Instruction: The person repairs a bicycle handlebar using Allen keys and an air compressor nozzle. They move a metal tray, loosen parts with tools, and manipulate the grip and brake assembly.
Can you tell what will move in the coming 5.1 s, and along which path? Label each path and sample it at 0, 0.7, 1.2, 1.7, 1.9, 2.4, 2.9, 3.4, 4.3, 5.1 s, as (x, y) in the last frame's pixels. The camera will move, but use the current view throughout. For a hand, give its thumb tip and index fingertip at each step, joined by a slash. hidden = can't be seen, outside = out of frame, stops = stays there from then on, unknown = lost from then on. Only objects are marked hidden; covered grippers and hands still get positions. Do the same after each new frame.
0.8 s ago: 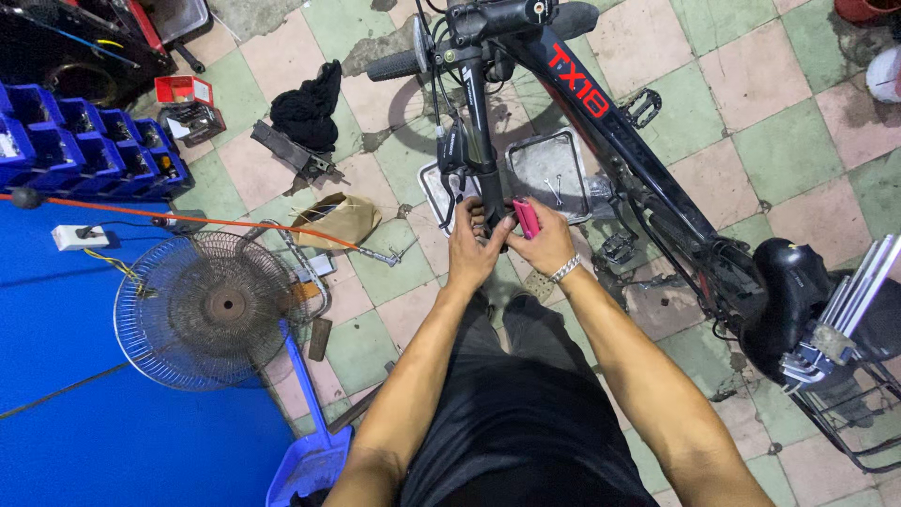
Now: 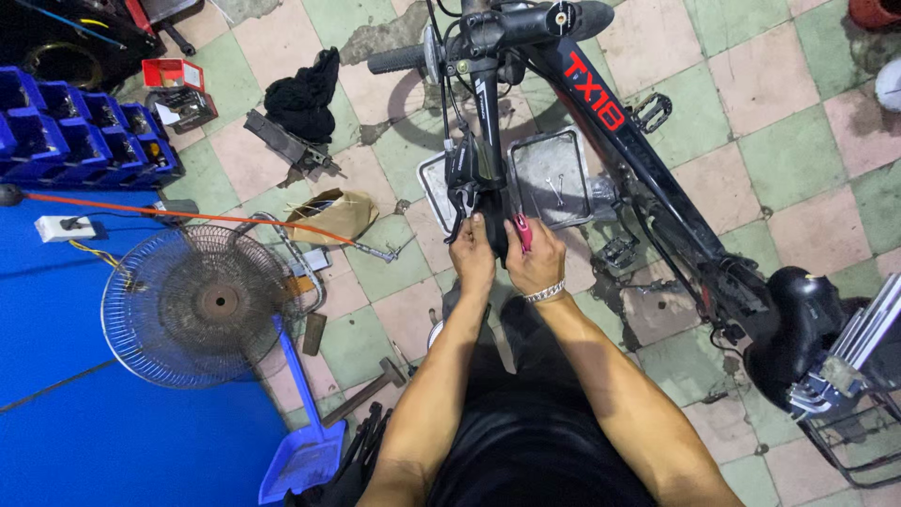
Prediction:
pink-handled tool: (522, 231) (522, 216) (540, 201) (543, 256) (546, 271) (495, 308) (403, 242) (342, 206) (384, 182) (451, 216)
black rubber handlebar grip: (498, 237) (495, 231) (505, 234) (498, 280) (494, 281) (410, 137) stops
black TX18 bicycle: (617, 130) (614, 133) (617, 137) (675, 240) stops
metal air nozzle on orange hose: (380, 253) (380, 253) (380, 253) (380, 253) (380, 253) (380, 253) (347, 233) (375, 243) hidden (369, 244)
left hand: (475, 213)/(487, 223) (477, 217)/(491, 220) (478, 218)/(489, 219) (486, 247)/(494, 253) (485, 270)/(483, 257) (405, 244)/(399, 235) (357, 225)/(347, 218) (347, 232)/(347, 228) (358, 245)/(357, 243) (267, 337)/(254, 341)
right hand: (508, 224)/(514, 219) (492, 223)/(518, 208) (526, 193)/(529, 217) (525, 244)/(530, 266) (533, 254)/(526, 267) (483, 302)/(484, 310) (401, 248)/(403, 254) (347, 214)/(348, 210) (383, 185)/(386, 188) (453, 218)/(456, 223)

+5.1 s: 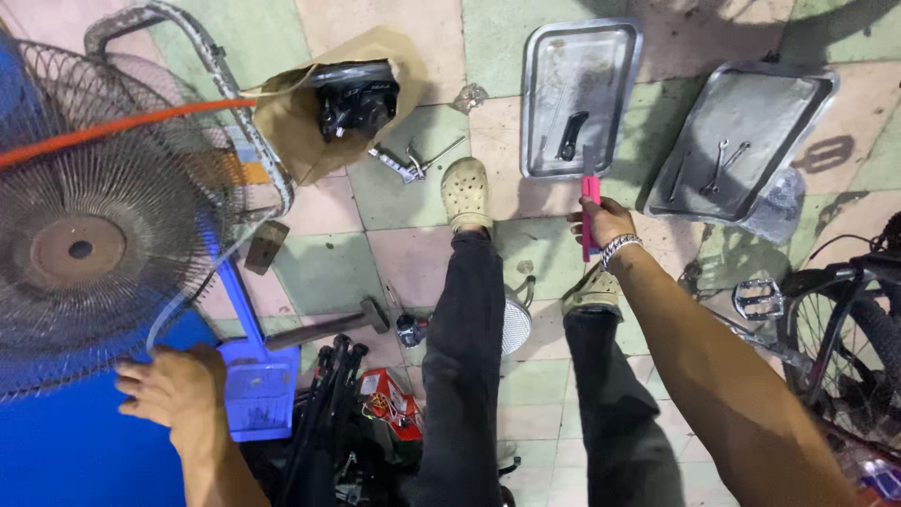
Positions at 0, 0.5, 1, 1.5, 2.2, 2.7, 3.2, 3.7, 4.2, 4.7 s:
pink-handled tool: (590, 200) (551, 149) (560, 133) stops
black TX18 bicycle: (845, 331) (845, 331) (845, 331) outside outside outside outside (889, 327) stops
left hand: (205, 346)/(176, 348) (522, 303)/(519, 278) (547, 373)/(543, 355) outside unknown
right hand: (585, 197)/(580, 201) (552, 156)/(551, 159) (563, 296)/(551, 296) outside outside outside outside outside (602, 395)/(590, 376) (571, 268)/(567, 260)

